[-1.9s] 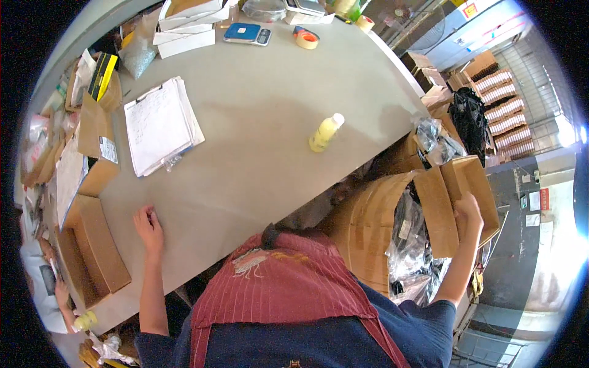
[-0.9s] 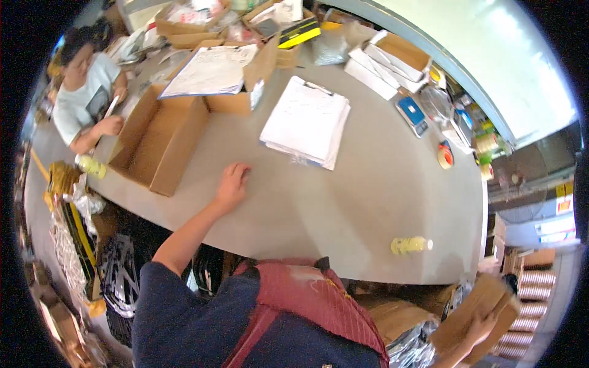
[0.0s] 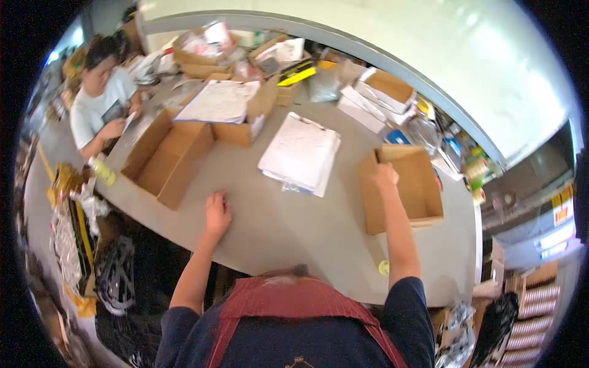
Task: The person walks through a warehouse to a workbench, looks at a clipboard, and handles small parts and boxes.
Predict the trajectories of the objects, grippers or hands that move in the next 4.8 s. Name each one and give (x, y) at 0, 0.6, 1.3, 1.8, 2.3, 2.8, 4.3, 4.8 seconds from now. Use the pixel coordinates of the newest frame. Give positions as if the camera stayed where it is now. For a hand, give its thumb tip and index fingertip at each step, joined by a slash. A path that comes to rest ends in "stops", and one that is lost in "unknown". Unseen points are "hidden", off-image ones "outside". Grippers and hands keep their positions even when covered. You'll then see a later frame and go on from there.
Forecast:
shallow brown cardboard box: (412, 184) (429, 193) (436, 205) stops
taped brown cardboard box: (382, 198) (402, 204) (409, 223) stops
yellow drink bottle with white cap: (384, 268) (384, 268) (384, 268) (384, 268) (384, 268) (384, 268) (438, 299) (438, 296)
crumpled white rag: (91, 204) (91, 204) (91, 204) (91, 204) (92, 200) (79, 219) (386, 253) (378, 271)
left hand: (223, 205)/(223, 196) (230, 203)/(232, 194) (131, 199)/(134, 197) (130, 192)/(126, 190) (113, 203)/(105, 203) (67, 224)/(69, 216) (382, 275)/(392, 270) (365, 288)/(374, 285)
right hand: (370, 174)/(377, 171) (405, 181)/(407, 179) (444, 219)/(445, 212) (445, 254)/(442, 249) (426, 245)/(428, 237) (450, 281)/(450, 274) (434, 293)/(443, 302) (434, 292)/(443, 299)

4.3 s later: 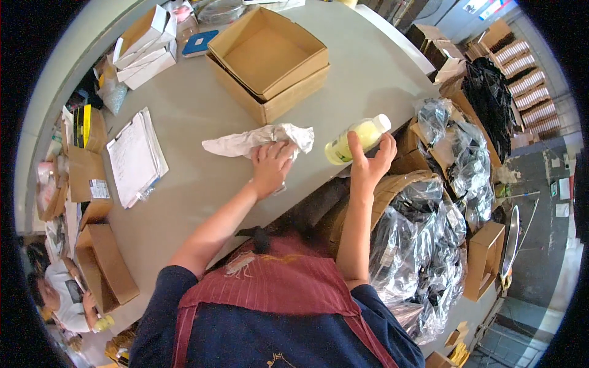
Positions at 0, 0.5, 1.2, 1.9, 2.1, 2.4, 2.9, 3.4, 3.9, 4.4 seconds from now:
yellow drink bottle with white cap: (356, 140) (334, 145) (273, 171) (306, 175) (302, 166) (253, 178) (328, 181) (321, 177) (271, 137) (228, 121)
crumpled white rag: (265, 144) (273, 168) (250, 170) (265, 164) (265, 163) (264, 161) (274, 165) (272, 163) (229, 204) (173, 232)
left hand: (289, 163)/(293, 149) (285, 192)/(290, 180) (261, 200)/(256, 167) (270, 190)/(263, 154) (272, 190)/(264, 153) (271, 190)/(262, 153) (286, 189)/(281, 152) (285, 191)/(292, 173) (225, 218)/(232, 203) (163, 242)/(168, 230)
right hand: (349, 135)/(376, 133) (338, 138)/(367, 132) (280, 172)/(296, 153) (326, 163)/(326, 161) (310, 154)/(324, 151) (268, 183)/(272, 159) (331, 182)/(350, 171) (328, 177)/(347, 162) (280, 140)/(292, 117) (229, 127)/(236, 105)

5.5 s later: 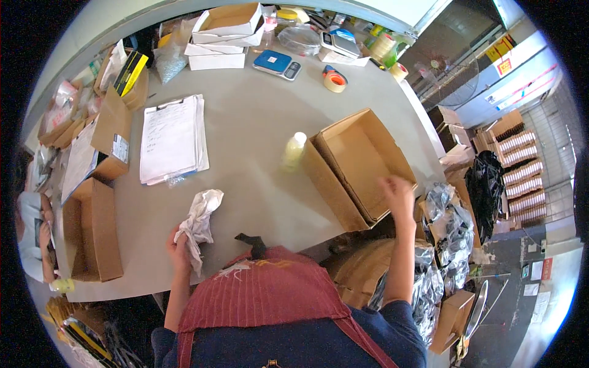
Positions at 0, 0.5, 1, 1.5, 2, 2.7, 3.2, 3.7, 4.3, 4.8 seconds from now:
shallow brown cardboard box: (364, 164) (367, 155) (384, 148) (391, 159) (397, 156) (395, 163) (409, 152) (386, 120) (210, 197) (119, 178)
taped brown cardboard box: (342, 189) (346, 187) (353, 164) (363, 171) (374, 180) (390, 181) (390, 181) (390, 181) (390, 181) (385, 170)
crumpled white rag: (199, 221) (197, 223) (196, 222) (196, 223) (195, 221) (191, 222) (192, 221) (195, 232) (199, 273) (199, 273)
left hand: (184, 235)/(184, 225) (183, 233)/(183, 223) (183, 232)/(182, 224) (180, 230)/(179, 221) (170, 227)/(173, 217) (169, 226)/(174, 216) (171, 226)/(174, 215) (169, 236)/(174, 231) (157, 248)/(160, 247) (139, 248)/(142, 239)
right hand: (380, 181)/(389, 181) (422, 166)/(422, 160) (426, 176)/(425, 172) (429, 189)/(430, 182) (445, 178)/(446, 170) (434, 170)/(434, 166) (428, 168)/(429, 163) (418, 207)/(419, 200) (260, 245)/(245, 241) (340, 178)/(354, 151)

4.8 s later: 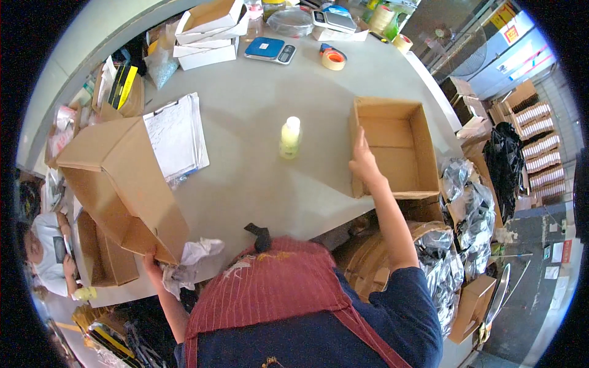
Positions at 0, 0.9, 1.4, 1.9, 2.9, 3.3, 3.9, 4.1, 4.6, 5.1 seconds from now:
shallow brown cardboard box: (120, 189) (148, 184) (164, 189) (178, 131) (295, 72) (300, 73) stops
taped brown cardboard box: (394, 149) (370, 146) (385, 135) (381, 136) (383, 130) stops
yellow drink bottle with white cap: (290, 138) (290, 138) (290, 138) (290, 138) (290, 138) (290, 138) (290, 138) (284, 131) (219, 139) (221, 137)
crumpled white rag: (190, 261) (190, 261) (190, 261) (190, 261) (190, 261) (236, 164) (336, 167) (339, 160) (290, 159) (312, 164)
left hand: (150, 250)/(153, 240) (161, 246)/(163, 243) (163, 250)/(164, 246) (161, 197)/(161, 195) (253, 91)/(246, 88) (238, 129)/(236, 127) (294, 140)/(276, 122) (291, 138)/(274, 123) (223, 137)/(208, 132) (230, 139)/(213, 130)
right hand: (348, 160)/(361, 130) (332, 179)/(331, 157) (347, 164)/(356, 149) (334, 164)/(342, 148) (342, 149)/(353, 138) (325, 169)/(332, 159) (324, 169)/(343, 147) (309, 159)/(327, 143) (267, 160)/(273, 153) (294, 167)/(298, 159)

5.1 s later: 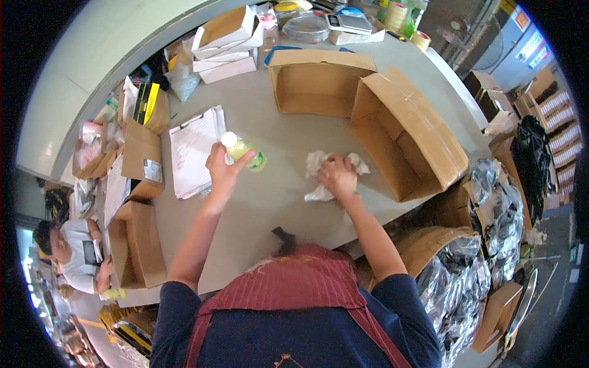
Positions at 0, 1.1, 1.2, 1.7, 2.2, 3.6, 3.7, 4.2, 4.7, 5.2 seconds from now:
taped brown cardboard box: (408, 134) (408, 134) (408, 134) (408, 134) (408, 134) (414, 145) (420, 146) (414, 129) (407, 136) (407, 136)
yellow drink bottle with white cap: (243, 153) (319, 125) stops
crumpled white rag: (333, 174) (323, 213) (343, 198) (356, 201) (337, 203) (304, 208) (307, 206) (307, 200) (307, 194) (323, 181)
left hand: (252, 153)/(236, 145) (331, 136)/(313, 118) (331, 137)/(312, 119) (317, 191)/(309, 163) (328, 221)/(338, 195) (294, 215)/(295, 205) (296, 215)/(296, 204) (298, 211)/(296, 202) (298, 213)/(297, 194) (309, 196)/(315, 179)
right hand: (320, 176)/(322, 167) (323, 196)/(319, 189) (353, 187)/(342, 183) (369, 192)/(376, 181) (348, 205)/(350, 198) (380, 170)/(383, 156) (385, 168)/(390, 156) (379, 152)/(384, 139) (369, 165)/(377, 155) (361, 203)/(360, 196)

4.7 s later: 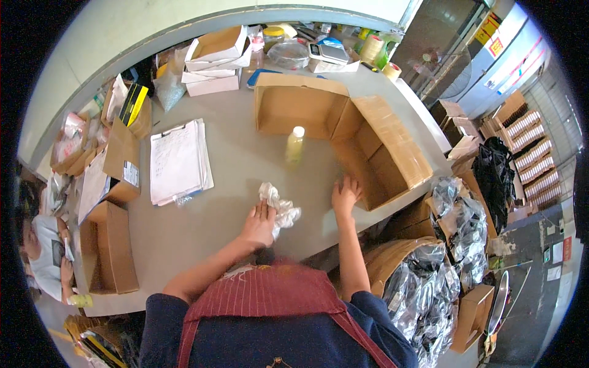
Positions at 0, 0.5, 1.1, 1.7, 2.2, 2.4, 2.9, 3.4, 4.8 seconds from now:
crumpled white rag: (279, 207) (295, 196) (319, 212) (250, 221) (222, 244) (225, 243) (223, 245) (246, 242) (246, 242)
left hand: (270, 225)/(269, 207) (280, 211)/(287, 195) (304, 229)/(312, 206) (242, 240)/(247, 226) (223, 264)/(217, 247) (212, 258)/(213, 241) (218, 239)/(217, 220) (330, 155)/(350, 133) (347, 135)/(377, 129)
right hand: (337, 184)/(344, 175) (329, 218)/(328, 211) (315, 215)/(324, 203) (253, 241)/(254, 214) (237, 249)/(228, 229) (275, 223)/(269, 213) (404, 282)/(423, 280) (379, 306)/(406, 302) (412, 313)/(407, 285)

